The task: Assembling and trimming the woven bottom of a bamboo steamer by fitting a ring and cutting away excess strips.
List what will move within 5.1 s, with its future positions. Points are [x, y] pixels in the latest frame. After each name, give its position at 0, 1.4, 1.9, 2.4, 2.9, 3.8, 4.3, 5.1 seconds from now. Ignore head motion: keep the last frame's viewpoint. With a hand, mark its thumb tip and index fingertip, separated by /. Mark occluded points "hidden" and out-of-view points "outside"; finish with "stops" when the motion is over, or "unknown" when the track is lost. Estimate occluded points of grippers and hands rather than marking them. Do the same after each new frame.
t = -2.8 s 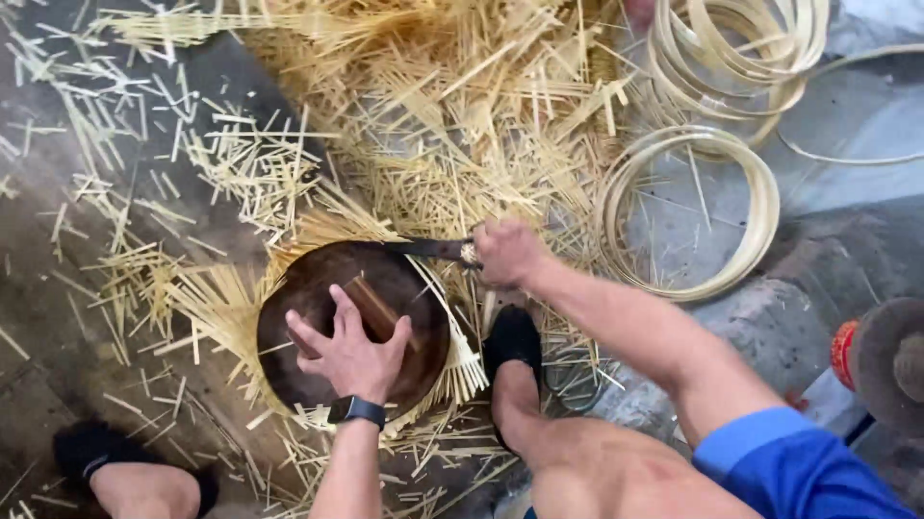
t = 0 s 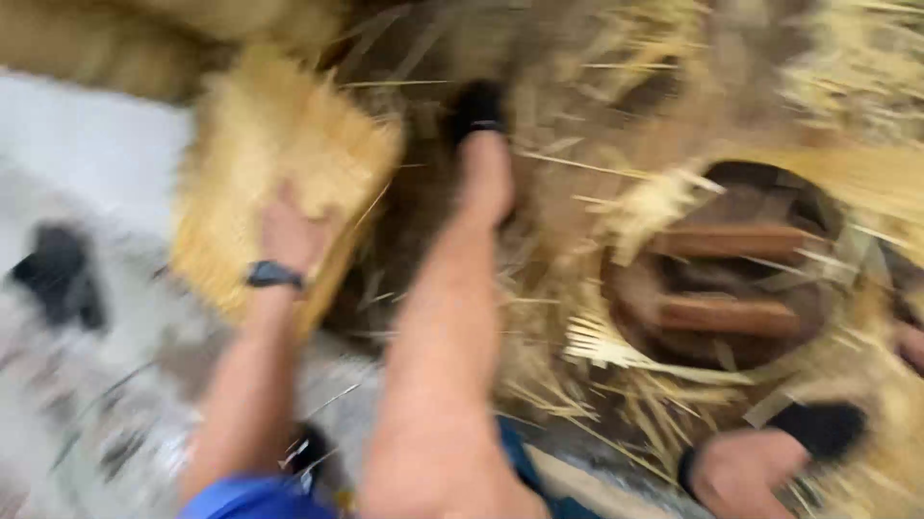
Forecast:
black scissors: hidden [789, 258] [816, 294] [794, 276] [807, 271] [810, 255] [805, 270] outside
round dark wooden mold with handles: [726, 270] [671, 279] [673, 288] [668, 280] [664, 266] [651, 271] [651, 276] [671, 298]
round woven bamboo steamer bottom: [722, 281] [671, 279] [673, 288] [668, 280] [664, 266] [650, 271] [650, 276] [671, 298]
left hand: [333, 207]/[287, 177] [654, 335]/[666, 230] [702, 333]/[687, 229] [657, 336]/[719, 254] [641, 319]/[709, 275] [614, 334]/[663, 318] [614, 313]/[628, 320] [689, 318]/[684, 304]
right hand: [806, 240]/[855, 207] [834, 291]/[859, 294] [837, 319]/[867, 328] [853, 313]/[865, 307] [844, 319]/[861, 329] [832, 286]/[871, 293] [845, 296]/[860, 309] outside

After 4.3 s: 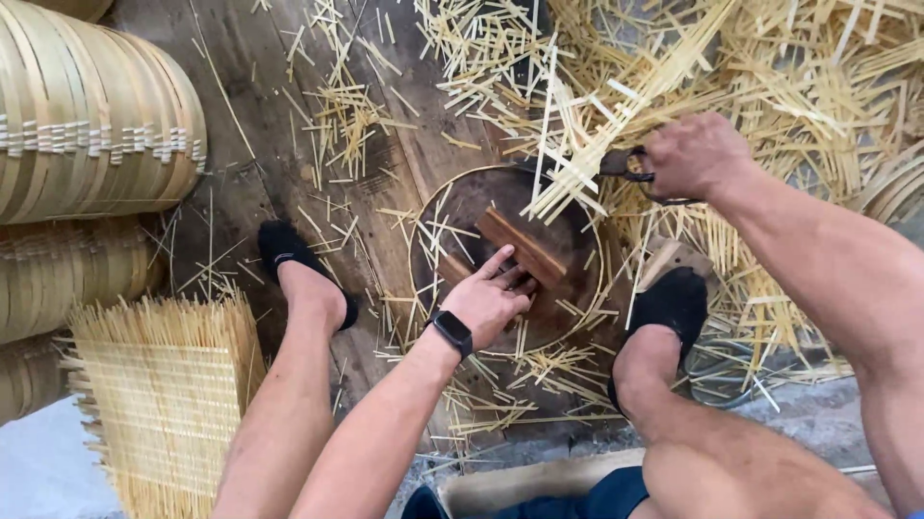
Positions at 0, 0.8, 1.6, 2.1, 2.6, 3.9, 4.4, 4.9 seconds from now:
black scissors: [621, 164] [824, 60] [783, 136] [786, 121] stops
round dark wooden mold with handles: [508, 259] [514, 275] [533, 293] [530, 276] [523, 267] [525, 231] [523, 234] [547, 237]
round woven bamboo steamer bottom: [508, 259] [512, 279] [544, 294] [544, 281] [541, 273] [543, 240] [530, 248] [555, 204]
left hand: [505, 308]/[522, 304] [536, 282]/[531, 270] [531, 205]/[515, 192] [546, 170]/[525, 169] [441, 242]/[438, 242] [515, 323]/[511, 321] [450, 291]/[450, 297] [504, 270]/[480, 228]
right hand: [658, 165]/[677, 164] [804, 90]/[853, 124] [757, 196]/[817, 187] [618, 254]/[632, 255] [625, 271]/[639, 263] [624, 257]/[634, 256] [490, 267]/[526, 224] [535, 271]/[553, 217]

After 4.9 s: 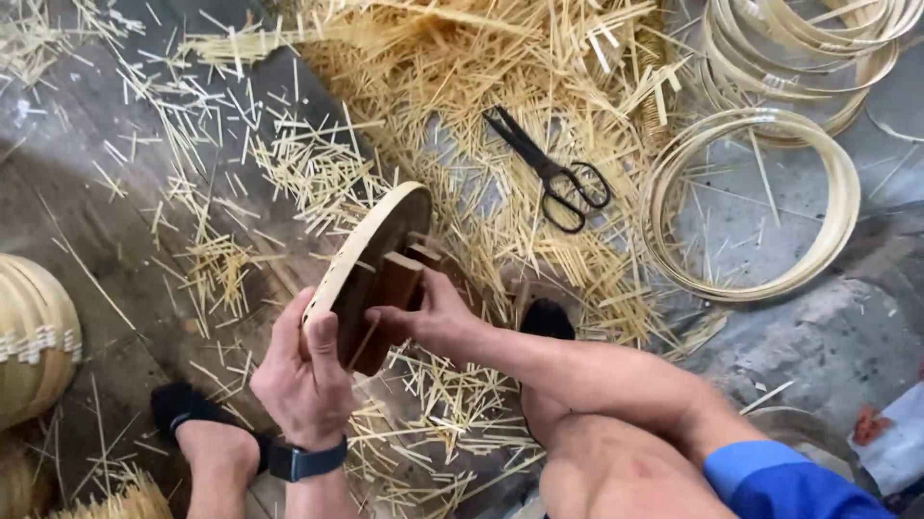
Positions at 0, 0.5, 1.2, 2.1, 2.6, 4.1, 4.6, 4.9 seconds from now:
round dark wooden mold with handles: [387, 288] [490, 352] [498, 315] [366, 305] [366, 305] hidden hidden hidden
round woven bamboo steamer bottom: [361, 252] [302, 325] [120, 66] stops
square woven bamboo mat: [94, 502] [94, 502] [94, 502] outside outside [369, 324] [384, 327] [384, 327]
thin bamboo ring: hidden hidden hidden hidden hidden [752, 195] [816, 200] [874, 180]
left hand: [324, 314]/[304, 291] [192, 381]/[227, 368] [250, 299]/[237, 305] outside outside [316, 390]/[302, 372] [274, 366]/[187, 397] [256, 356]/[162, 370]
right hand: [373, 315]/[383, 269] [525, 353]/[497, 318] [532, 316]/[517, 302] [482, 328]/[485, 339] [481, 323]/[481, 328] [652, 260]/[684, 235] [787, 281]/[772, 253] [857, 254]/[834, 235]

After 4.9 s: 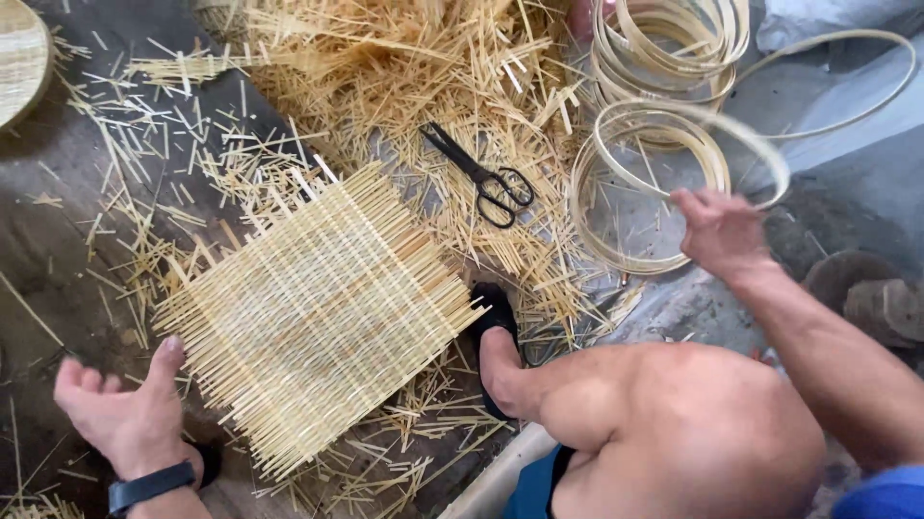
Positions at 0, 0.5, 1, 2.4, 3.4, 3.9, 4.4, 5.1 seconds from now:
square woven bamboo mat: [318, 317] [318, 317] [318, 317] [318, 317] [293, 324] [315, 308] [302, 318] [343, 319]
thin bamboo ring: [690, 156] [294, 218] [275, 269] [321, 297] [316, 322] [336, 306] [321, 319] [357, 322]
left hand: [178, 343]/[68, 362] [114, 311]/[159, 298] [123, 339]/[155, 352] [247, 367]/[238, 369] [252, 298]/[241, 297] [255, 277]/[259, 295] [257, 268]/[261, 263] [286, 260]/[289, 292]
right hand: [690, 212]/[673, 200] [341, 69]/[356, 113] [355, 157]/[346, 178] [391, 242]/[397, 228] [354, 424]/[319, 367] [356, 412]/[317, 370] [303, 276]/[287, 261] [350, 240]/[377, 255]

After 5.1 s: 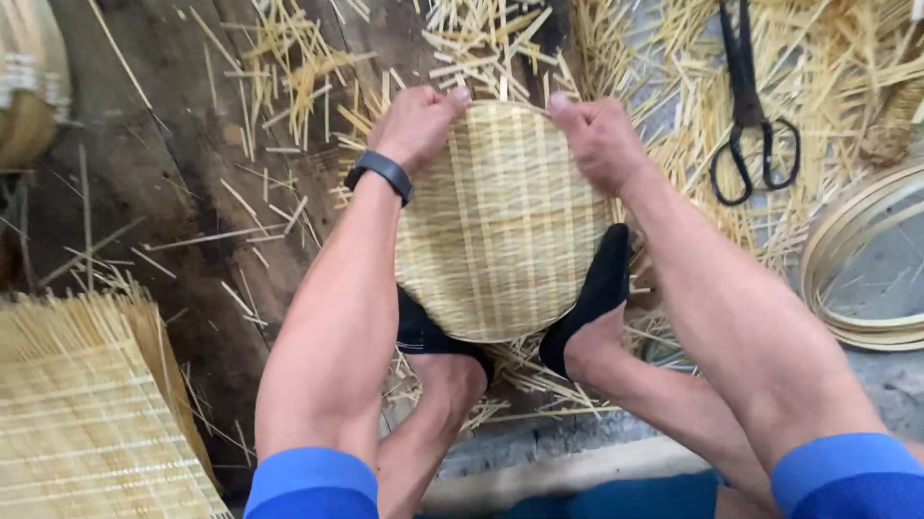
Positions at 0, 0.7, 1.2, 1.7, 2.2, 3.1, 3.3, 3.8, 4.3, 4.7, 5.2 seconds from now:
black scissors: [748, 112] [748, 112] [748, 112] [748, 112] [729, 107] [609, 163] [631, 143] [606, 140] [618, 144] [611, 131] [627, 170]
round dark wooden mold with handles: hidden hidden hidden [509, 204] [496, 216] [491, 214] [496, 212] [514, 222] [508, 227] [521, 223] [526, 225]
square woven bamboo mat: [501, 221] [489, 214] [474, 206] [507, 206] [495, 219] [489, 217] [495, 214] [512, 225] [507, 230] [519, 226] [520, 228]
thin bamboo ring: [501, 221] [490, 215] [475, 208] hidden hidden hidden hidden hidden [508, 227] [521, 223] [526, 225]
left hand: [463, 91]/[439, 133] [348, 152]/[356, 165] [348, 189]/[353, 182] [319, 205]/[373, 210] [517, 283]/[525, 150] [565, 219]/[471, 161] [559, 239]/[483, 164] [555, 276]/[530, 180] [523, 296]/[551, 206] [564, 256]/[500, 157] [569, 269]/[515, 155]
right hand: [554, 109]/[568, 147] [696, 121]/[721, 149] [587, 218]/[600, 192] [693, 160]/[648, 171] [705, 184]/[755, 153] [638, 200]/[662, 197] [649, 162]/[684, 166] [617, 163]/[679, 138] [671, 148]/[682, 160] [648, 145]/[671, 120] [630, 207]/[675, 168]

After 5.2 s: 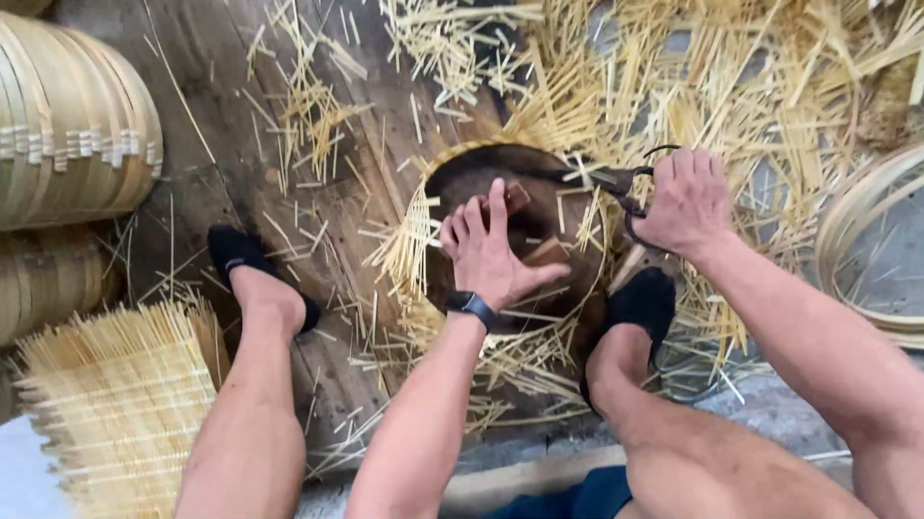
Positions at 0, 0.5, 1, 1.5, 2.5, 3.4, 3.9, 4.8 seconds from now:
black scissors: [609, 180] [580, 161] [596, 169] [578, 163] [590, 173] [600, 163] [647, 146] [732, 72]
round dark wooden mold with handles: [515, 235] [513, 244] [498, 254] [497, 256] [498, 259] [489, 247] [486, 251] [519, 262]
square woven bamboo mat: [513, 238] [511, 246] [495, 254] [494, 256] [498, 259] [489, 247] [486, 251] [519, 262]
thin bamboo ring: [515, 235] [513, 244] [498, 254] [497, 256] [498, 259] [489, 247] [486, 251] [519, 262]
left hand: [563, 271]/[496, 178] [568, 266]/[513, 191] [547, 250]/[535, 219] [547, 247]/[471, 221] [541, 302]/[502, 214] [505, 297]/[528, 246] [494, 310]/[527, 273] [507, 169]/[499, 157]
right hand: [632, 214]/[666, 173] [637, 160]/[655, 149] [650, 167]/[655, 156] [629, 173]/[630, 154] [620, 182]/[646, 170] [615, 179]/[648, 160] [646, 161]/[677, 152] [666, 190]/[681, 135]

